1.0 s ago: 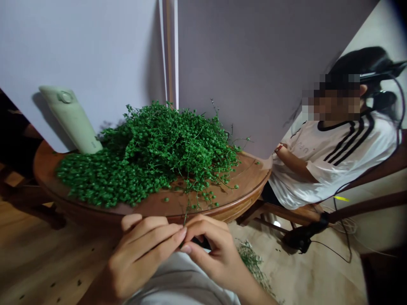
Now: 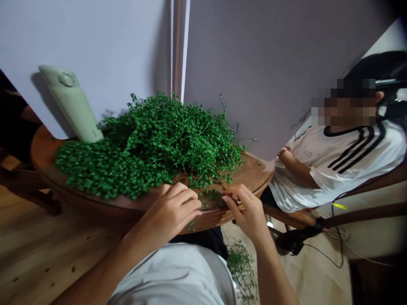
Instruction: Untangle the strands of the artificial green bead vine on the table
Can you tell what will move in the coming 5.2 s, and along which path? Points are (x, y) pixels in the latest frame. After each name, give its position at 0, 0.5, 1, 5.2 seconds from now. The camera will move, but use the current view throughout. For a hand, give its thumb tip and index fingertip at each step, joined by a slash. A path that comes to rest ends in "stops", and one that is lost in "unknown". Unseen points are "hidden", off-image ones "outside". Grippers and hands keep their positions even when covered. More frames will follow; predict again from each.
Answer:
green bead vine strand: (207, 200) (199, 195) (195, 186) hidden
left hand: (200, 212)/(200, 212) (193, 198)/(195, 205) (185, 200)/(188, 207) unknown
right hand: (225, 197)/(224, 197) (201, 187)/(199, 181) (198, 180)/(207, 189) unknown

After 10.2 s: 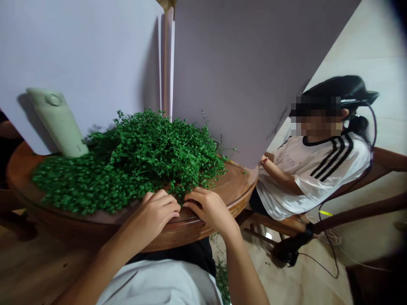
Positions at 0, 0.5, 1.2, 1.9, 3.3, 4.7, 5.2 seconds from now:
green bead vine strand: (181, 198) (178, 202) (176, 201) (175, 202) (168, 203) (172, 204) (172, 205)
left hand: (177, 211)/(177, 216) (172, 210)/(172, 214) (162, 208)/(159, 216) (166, 210)/(165, 215) (165, 211)/(164, 216) stops
right hand: (185, 204)/(184, 204) (184, 205)/(184, 207) (190, 207)/(191, 209) (186, 205)/(186, 210) (175, 209)/(167, 213) (178, 214)/(176, 216) (178, 214)/(175, 220)

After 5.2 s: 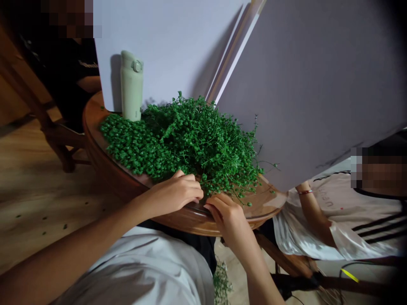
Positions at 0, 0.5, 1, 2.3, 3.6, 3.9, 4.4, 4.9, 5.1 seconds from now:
right hand: (209, 205)/(205, 209) (210, 202)/(206, 204) (210, 200)/(207, 201) (211, 203)/(207, 208) (218, 211)/(213, 211) (220, 218)/(213, 215) (217, 205)/(214, 202) (216, 196)/(213, 195) (217, 195)/(212, 195)

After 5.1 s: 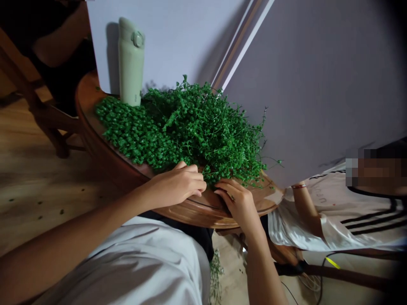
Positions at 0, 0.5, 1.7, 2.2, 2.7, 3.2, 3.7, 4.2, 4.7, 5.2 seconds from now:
green bead vine strand: (211, 184) (211, 185) (211, 187) (212, 186) (202, 191) (207, 195) (218, 196) (218, 186) (210, 195) (208, 193)
left hand: (200, 192)/(196, 194) (200, 192)/(196, 196) (198, 195)/(193, 198) (200, 192)/(194, 196) (198, 183)/(194, 186) (201, 184)/(195, 187) (219, 210)/(218, 208) (219, 209)/(218, 212) (229, 248)/(224, 249) (164, 142)/(173, 137)
right hand: (220, 189)/(215, 188) (219, 191)/(216, 195) (226, 200)/(218, 198) (232, 217)/(224, 205) (217, 190)/(210, 181) (225, 199)/(222, 197) (219, 193)/(212, 194) (219, 189)/(216, 195) (217, 189)/(217, 196) (221, 190)/(216, 188)

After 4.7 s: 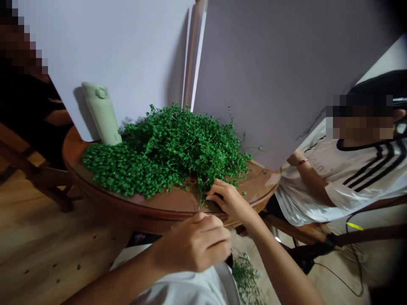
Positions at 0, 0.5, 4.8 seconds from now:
left hand: (224, 246)/(222, 248) (144, 170)/(150, 163) unknown

